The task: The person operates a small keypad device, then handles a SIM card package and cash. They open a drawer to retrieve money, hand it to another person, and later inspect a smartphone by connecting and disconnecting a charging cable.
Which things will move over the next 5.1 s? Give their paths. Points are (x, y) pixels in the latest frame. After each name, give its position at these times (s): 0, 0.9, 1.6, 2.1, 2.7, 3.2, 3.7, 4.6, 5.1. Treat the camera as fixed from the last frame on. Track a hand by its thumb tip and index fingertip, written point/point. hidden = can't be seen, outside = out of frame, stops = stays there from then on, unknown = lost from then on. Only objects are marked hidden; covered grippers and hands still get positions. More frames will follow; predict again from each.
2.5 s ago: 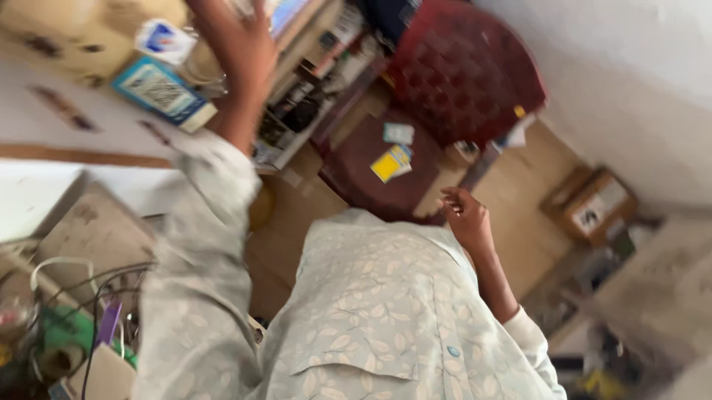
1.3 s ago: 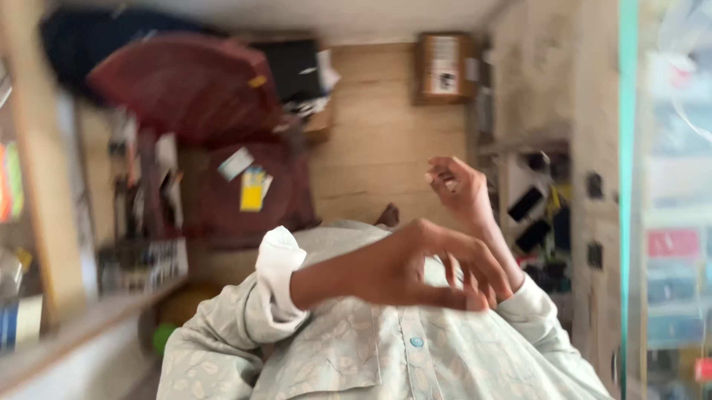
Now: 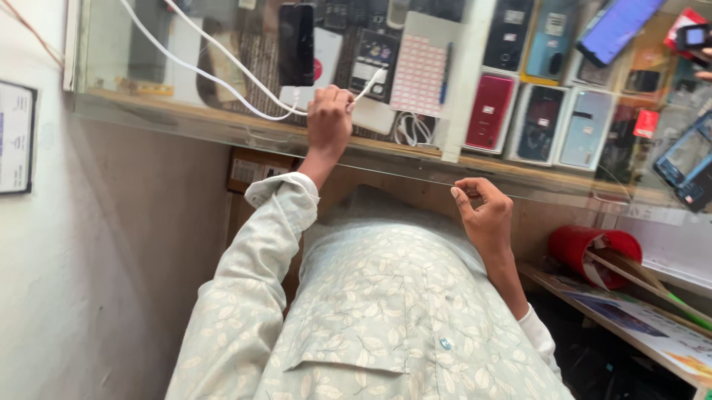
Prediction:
white charging cable: (247, 73) (153, 101) (114, 6) stops
left hand: (353, 105)/(351, 98) (209, 155)/(209, 149) (295, 88)/(287, 69) (317, 101)/(301, 68) (322, 106)/(310, 75) (321, 104)/(309, 71) (318, 100)/(309, 69) (302, 64)/(287, 42) (319, 22)/(311, 31)
right hand: (455, 188)/(460, 184) (345, 121)/(344, 85) (314, 108)/(324, 68) (325, 90)/(343, 61) (324, 79)/(347, 70) (324, 72)/(332, 66) (327, 71)/(344, 57) (316, 70)/(319, 41) (320, 87)/(322, 61)

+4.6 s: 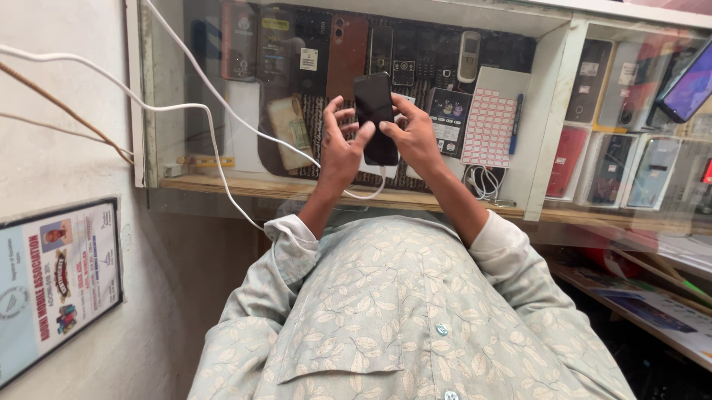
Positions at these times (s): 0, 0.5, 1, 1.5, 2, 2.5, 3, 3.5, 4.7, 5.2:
black smartphone with open back: (375, 118) (396, 144) (414, 156) (425, 167) (439, 174) (454, 181) (463, 199) (473, 190) (489, 164) (479, 146)
left hand: (370, 125)/(349, 99) (405, 96)/(388, 100) (413, 101)/(394, 106) (420, 107)/(400, 110) (430, 111)/(410, 114) (419, 120)/(404, 119) (419, 160)/(405, 143) (437, 157)/(417, 140) (475, 92)/(477, 101) (448, 76)/(454, 83)
right hand: (381, 125)/(380, 94) (396, 152)/(396, 125) (408, 154)/(412, 128) (416, 157)/(420, 137) (442, 159)/(452, 127) outside (444, 197)/(450, 177) (445, 190)/(450, 175) (502, 142)/(496, 127) (463, 158)/(491, 119)

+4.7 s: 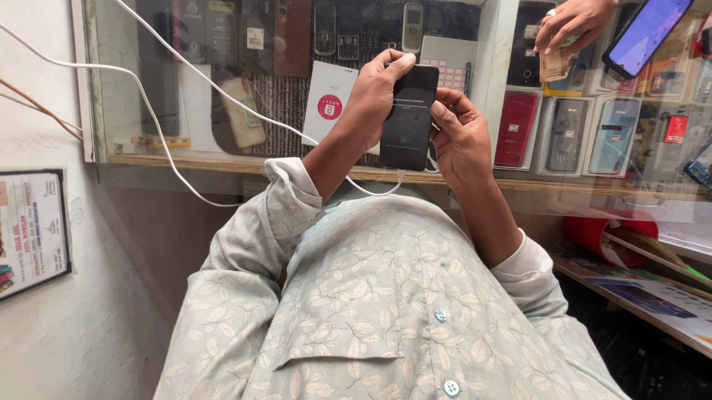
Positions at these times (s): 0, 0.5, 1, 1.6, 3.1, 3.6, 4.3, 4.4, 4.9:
black smartphone with open back: (408, 118) (401, 102) (391, 103) (386, 100) (381, 96) (377, 96) (341, 96) (327, 98) (252, 125)
white charging cable: (236, 104) (236, 104) (236, 104) (236, 104) (236, 104) (236, 104) (236, 104) (236, 104) (144, 120)
left hand: (408, 55)/(413, 66) (384, 43)/(394, 51) (368, 48)/(378, 55) (357, 47)/(370, 52) (337, 61)/(354, 61) (331, 62)/(351, 61) (330, 69)/(313, 41) (328, 72)/(301, 48) (214, 106)/(197, 101)
right hand: (439, 104)/(435, 91) (404, 125)/(428, 82) (403, 121)/(425, 81) (400, 119)/(417, 80) (412, 109)/(416, 73) (413, 109)/(408, 82) (375, 127)/(368, 113) (362, 134)/(359, 116) (314, 147)/(316, 139)

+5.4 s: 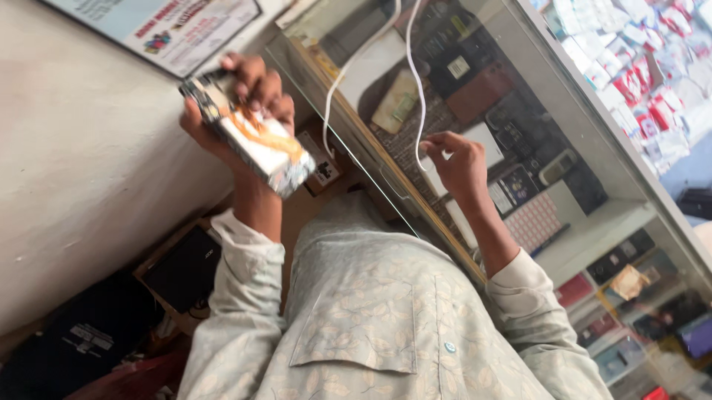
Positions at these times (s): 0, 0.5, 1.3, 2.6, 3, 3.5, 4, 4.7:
black smartphone with open back: (248, 133) (259, 189) (263, 160) (401, 161) (494, 144) (505, 151) (502, 154) (498, 182)
white charging cable: (421, 89) (416, 64) stops
orange braided charging cable: outside outside (325, 15) (558, 143) (530, 149) (593, 103) (562, 110) (484, 118)
left hand: (187, 103)/(232, 80) (205, 166)/(254, 131) (251, 164)/(295, 113) (380, 137)/(414, 87) (464, 59)/(535, 76) (477, 62)/(525, 96) (472, 68)/(521, 97) (525, 125)/(509, 119)
right hand: (419, 144)/(421, 136) outside (403, 10)/(371, 19) (601, 268)/(615, 246) (540, 245)/(535, 232) (505, 234)/(519, 235) (507, 232)/(523, 233) (486, 227)/(503, 217)

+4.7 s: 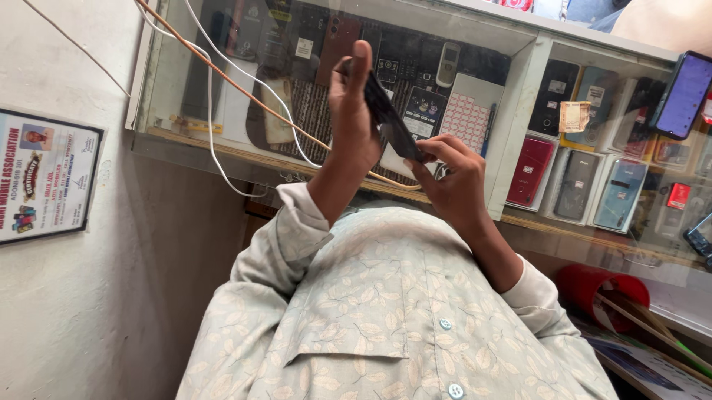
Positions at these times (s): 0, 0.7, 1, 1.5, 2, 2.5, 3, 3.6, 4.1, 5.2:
black smartphone with open back: (389, 117) (419, 122) (417, 128) (406, 138) stops
orange braided charging cable: (250, 97) (248, 104) (239, 114) stops
left hand: (360, 58)/(363, 58) (390, 83)/(402, 85) (391, 95)/(399, 100) (390, 104)/(393, 108) (392, 106)/(392, 109) (396, 108)/(385, 102) (397, 109)/(384, 107) (374, 157)/(373, 142) stops
right hand: (407, 161)/(412, 143) (426, 170)/(426, 161) (424, 172)/(431, 148) (413, 181)/(422, 158) (411, 183)/(421, 153) (407, 184)/(418, 152) (405, 187)/(419, 152) (397, 185)/(413, 151) stops

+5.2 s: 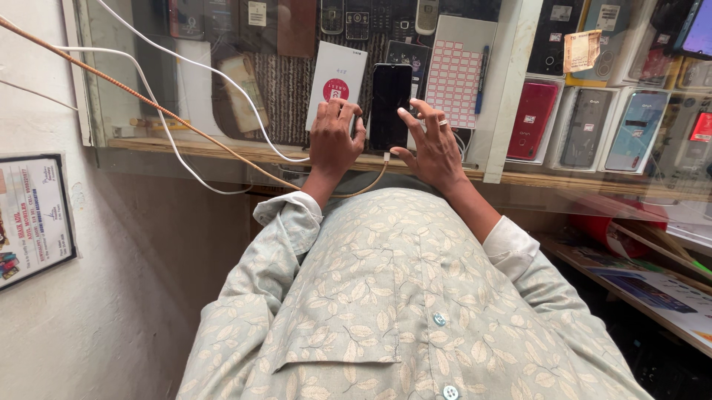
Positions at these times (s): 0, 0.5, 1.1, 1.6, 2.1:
folded orange banknote: (581, 51) (581, 51) (581, 51) (581, 51) (566, 77)
left hand: (358, 121)/(355, 113) (358, 121)/(356, 112) (348, 112)/(346, 111) (422, 158)/(423, 155) (451, 161)/(452, 156)
right hand: (388, 150)/(403, 110) (387, 151)/(401, 112) (413, 135)/(427, 107) (557, 72)/(579, 65) (550, 69)/(554, 67)

